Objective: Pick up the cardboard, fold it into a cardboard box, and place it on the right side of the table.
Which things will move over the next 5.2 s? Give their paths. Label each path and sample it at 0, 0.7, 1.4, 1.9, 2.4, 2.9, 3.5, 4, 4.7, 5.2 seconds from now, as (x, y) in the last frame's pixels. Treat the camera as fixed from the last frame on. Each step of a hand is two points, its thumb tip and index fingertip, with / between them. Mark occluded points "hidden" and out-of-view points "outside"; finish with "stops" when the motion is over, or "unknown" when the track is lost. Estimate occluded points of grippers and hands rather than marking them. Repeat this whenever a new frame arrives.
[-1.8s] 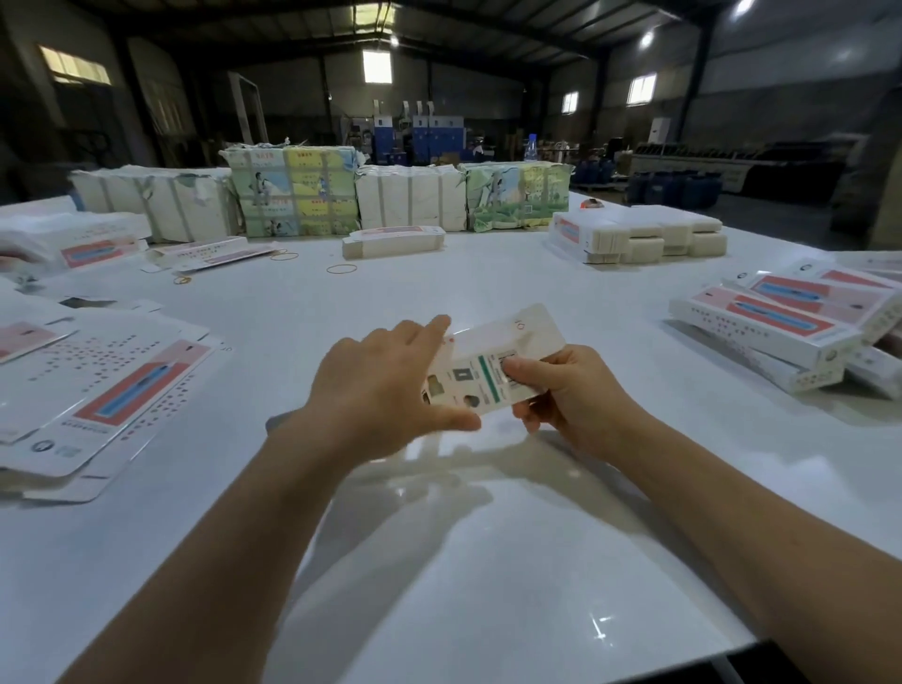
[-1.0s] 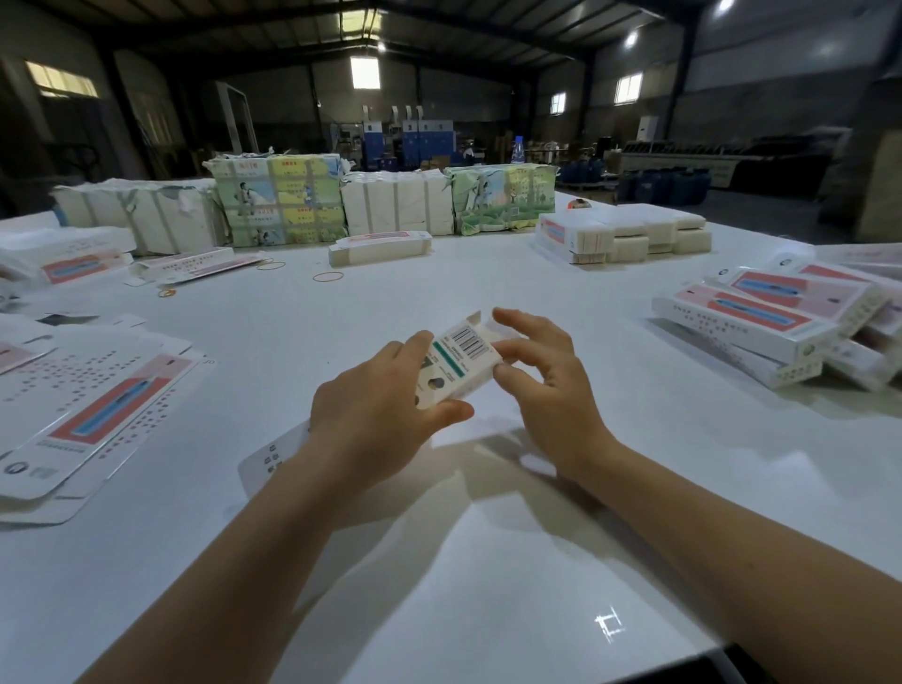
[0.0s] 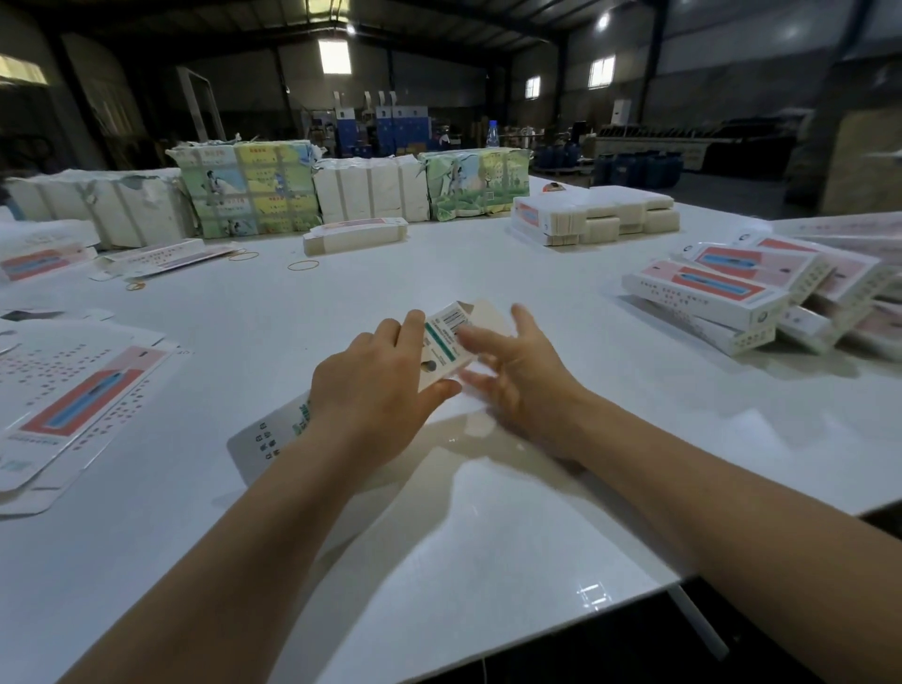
white and pink toothbrush carton: (366, 391) (355, 395) (356, 386) (360, 386) (347, 396) (357, 393) (691, 108) (897, 214) hidden hidden
left hand: (457, 364)/(416, 292) (451, 372)/(412, 296) (429, 402)/(401, 328) (448, 378)/(403, 311) (446, 375)/(410, 296) (430, 402)/(416, 324) (399, 408)/(418, 391) (411, 406)/(425, 394) (383, 377)/(394, 381) (78, 427)/outside
right hand: (455, 333)/(487, 306) (466, 322)/(443, 325) (473, 338)/(455, 323) (471, 321)/(441, 329) (468, 331)/(448, 350) (428, 370)/(438, 308) (697, 166)/(709, 120) (892, 204)/outside (422, 384)/(410, 399) (422, 394)/(411, 393)

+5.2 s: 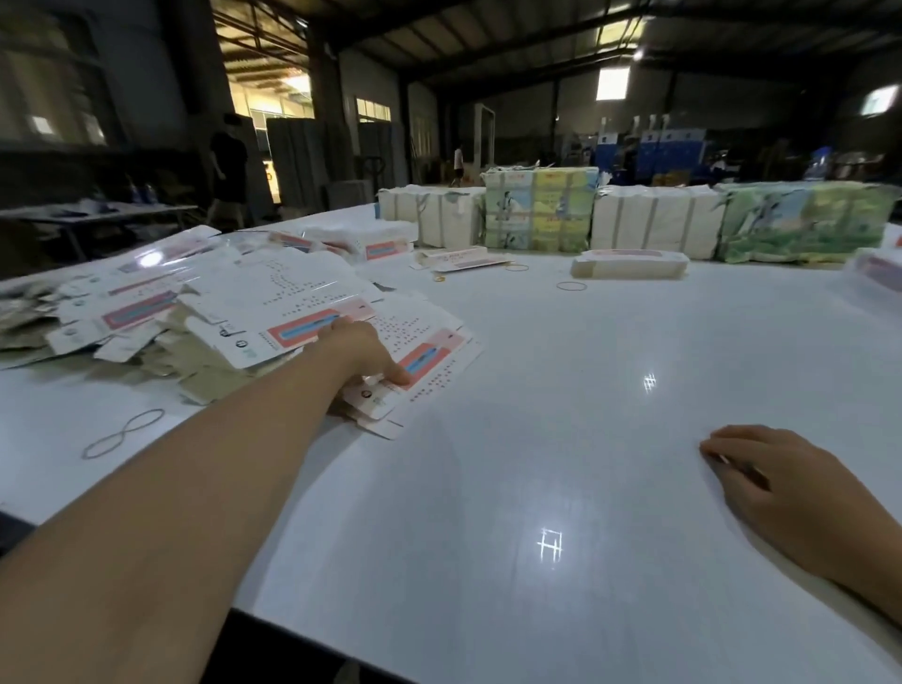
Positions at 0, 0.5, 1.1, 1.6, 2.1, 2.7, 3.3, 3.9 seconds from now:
white and pink toothbrush carton: (402, 355) (476, 350) (692, 439) (652, 438) (647, 446) (630, 426) (636, 435) (635, 432)
left hand: (414, 383)/(365, 358) (473, 327)/(465, 310) (673, 419)/(681, 400) (775, 509)/(757, 371) (769, 495)/(747, 404) (754, 439)/(678, 385) (776, 462)/(702, 398) (774, 449)/(691, 391)
right hand: (721, 466)/(702, 458) (711, 456)/(692, 458) (847, 394)/(811, 408) (802, 450)/(750, 419) (779, 467)/(747, 449) (849, 413)/(829, 383) (792, 424)/(810, 352) (774, 407)/(858, 347)

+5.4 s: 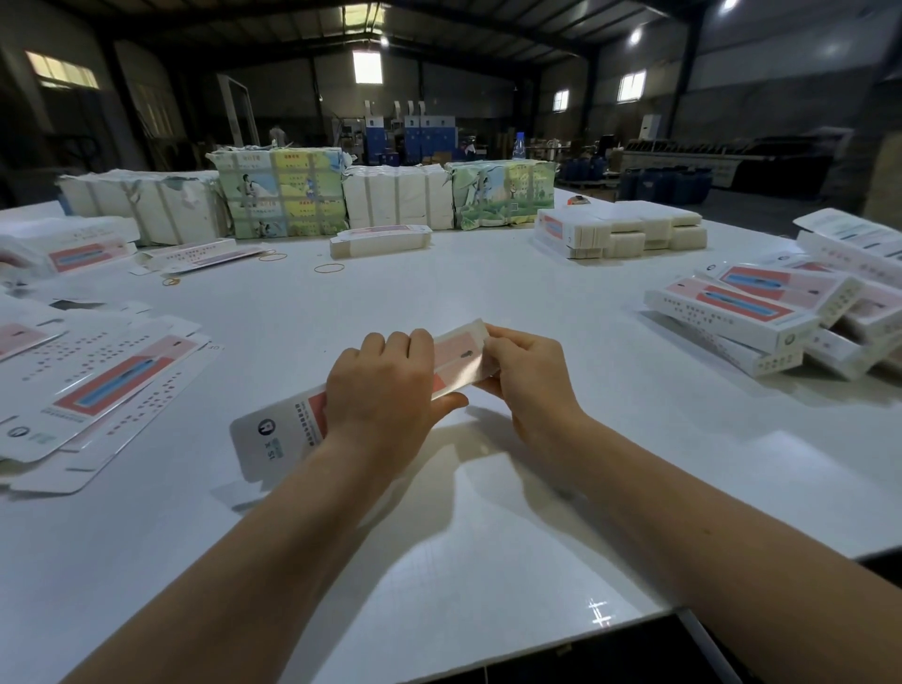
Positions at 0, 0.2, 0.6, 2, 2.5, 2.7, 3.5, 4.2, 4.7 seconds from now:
white and pink toothbrush carton: (366, 402) (368, 402) (363, 404) (868, 291) (751, 309) stops
white and pink toothbrush carton: (92, 389) (92, 389) (92, 389) (92, 389) (92, 389) (92, 389) (85, 381) (417, 354) (419, 373)
left hand: (459, 403)/(406, 361) (470, 393)/(414, 359) (465, 389)/(405, 369) (450, 385)/(435, 376) (451, 400)/(450, 400) (445, 397)/(445, 398) (134, 401)/(16, 368) (391, 322)/(401, 346) (389, 344)/(394, 370)
right hand: (485, 349)/(453, 336) (490, 345)/(452, 352) (481, 352)/(455, 362) (865, 309)/(871, 294) (464, 358)/(452, 351) (451, 391)/(435, 400) (452, 392)/(440, 390) (452, 385)/(442, 380) (508, 312)/(498, 333)

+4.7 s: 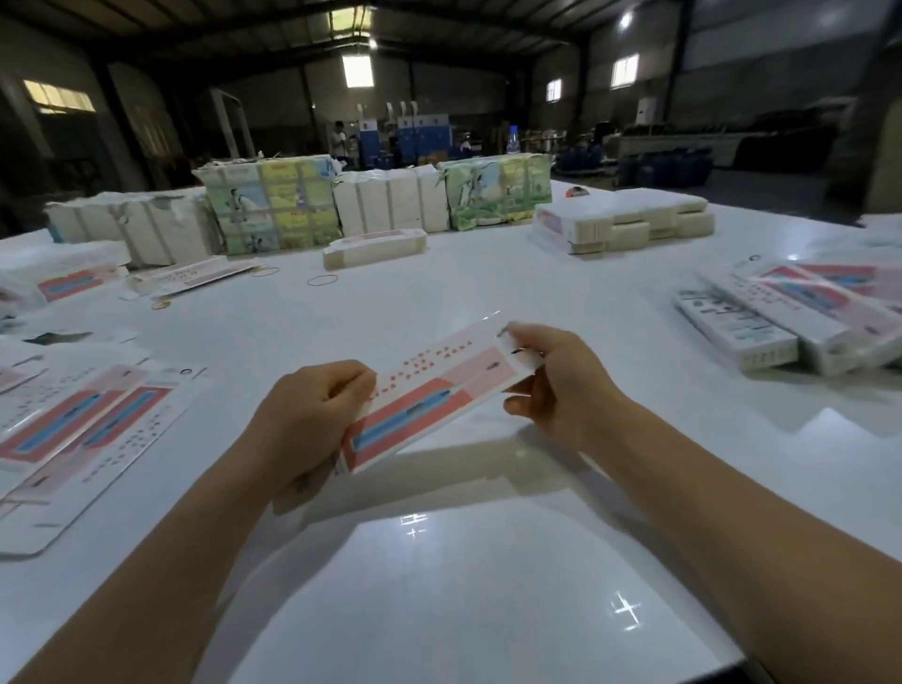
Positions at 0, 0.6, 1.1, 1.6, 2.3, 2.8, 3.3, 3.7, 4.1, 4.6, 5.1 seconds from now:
white and pink toothbrush carton: (409, 402) (394, 405) (374, 422) (347, 405) (370, 417) (377, 425) (355, 436) (359, 431) (357, 432) (354, 440) (313, 447)
left hand: (379, 368)/(386, 394) (471, 427)/(425, 330) (458, 439)/(417, 371) (434, 387)/(380, 329) (457, 406)/(421, 358) (475, 413)/(426, 378) (460, 403)/(410, 368) (465, 404)/(415, 342) (465, 412)/(413, 339) (470, 399)/(414, 345) (441, 433)/(405, 378)
right hand: (505, 324)/(495, 348) (479, 355)/(458, 343) (478, 390)/(453, 389) (476, 358)/(459, 327) (472, 383)/(458, 303) (460, 364)/(465, 347) (466, 343)/(442, 350) (470, 350)/(450, 338) (481, 349)/(443, 352) (473, 359)/(457, 375) (425, 440)/(407, 333)

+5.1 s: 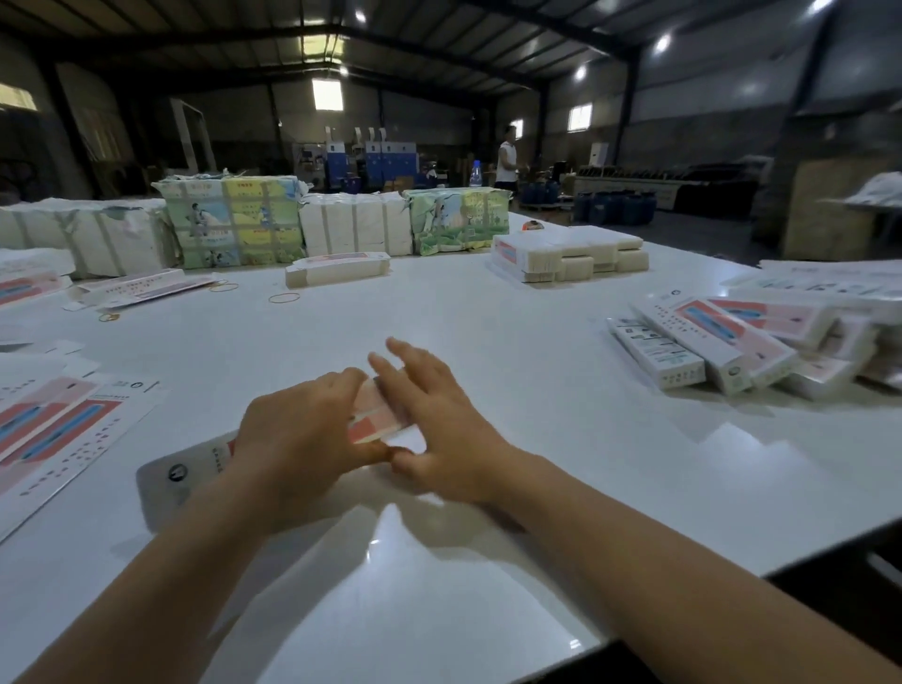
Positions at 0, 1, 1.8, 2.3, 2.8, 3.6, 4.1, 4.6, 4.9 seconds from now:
white and pink toothbrush carton: (279, 448) (876, 291) hidden hidden hidden (720, 309) stops
white and pink toothbrush carton: (25, 420) (25, 420) (25, 420) outside (7, 422) (380, 373) (332, 409) (339, 408) (330, 405)
left hand: (400, 441)/(367, 390) (384, 439)/(397, 441) (306, 402)/(305, 400) (36, 446)/outside (13, 460)/(11, 446) (328, 405)/(352, 367) (399, 427)/(367, 339) (421, 427)/(367, 337) (413, 413)/(357, 334)
right hand: (384, 448)/(371, 347) (728, 305)/(729, 265) (413, 417)/(408, 429) (410, 416)/(398, 415) (415, 418)/(404, 421) (454, 372)/(427, 372) (424, 385)/(403, 377) (436, 391)/(397, 359) (423, 386)/(392, 361)

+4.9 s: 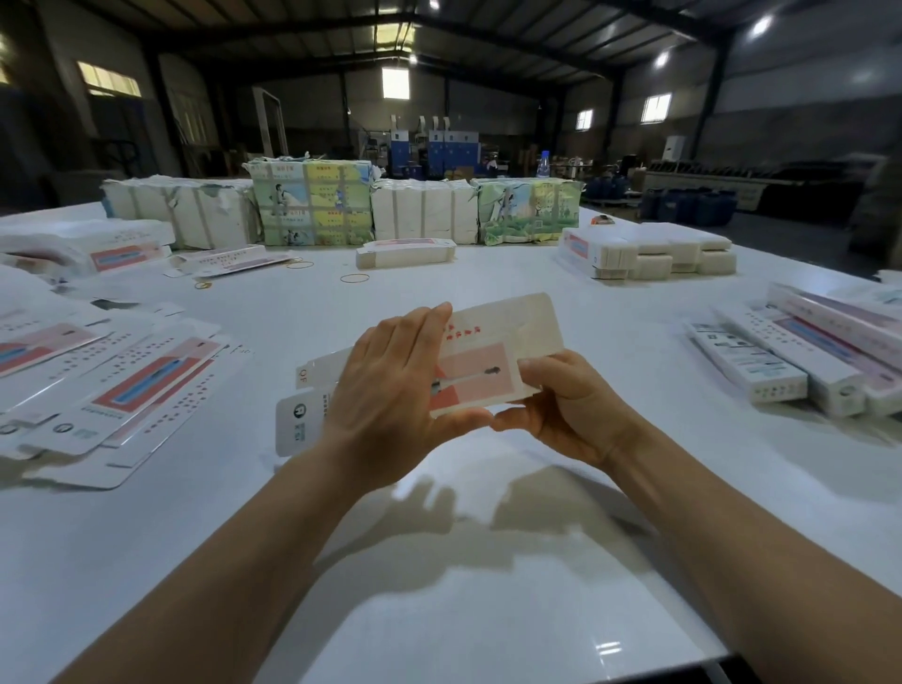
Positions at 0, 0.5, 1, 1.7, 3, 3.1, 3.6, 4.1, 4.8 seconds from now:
white and pink toothbrush carton: (423, 378) (412, 386) (368, 381) (393, 406) (382, 435) (386, 425) (392, 412) (390, 421) (394, 427)
left hand: (494, 397)/(440, 313) (496, 412)/(444, 338) (458, 361)/(390, 331) (475, 396)/(443, 347) (488, 414)/(435, 386) (490, 411)/(434, 371) (488, 406)/(436, 358) (484, 414)/(434, 355) (494, 398)/(439, 371)
right hand: (505, 371)/(474, 343) (492, 388)/(473, 372) (531, 341)/(531, 324) (502, 381)/(501, 314) (490, 356)/(481, 334) (499, 343)/(474, 343) (510, 349)/(491, 331) (503, 364)/(482, 327) (502, 360)/(485, 369)

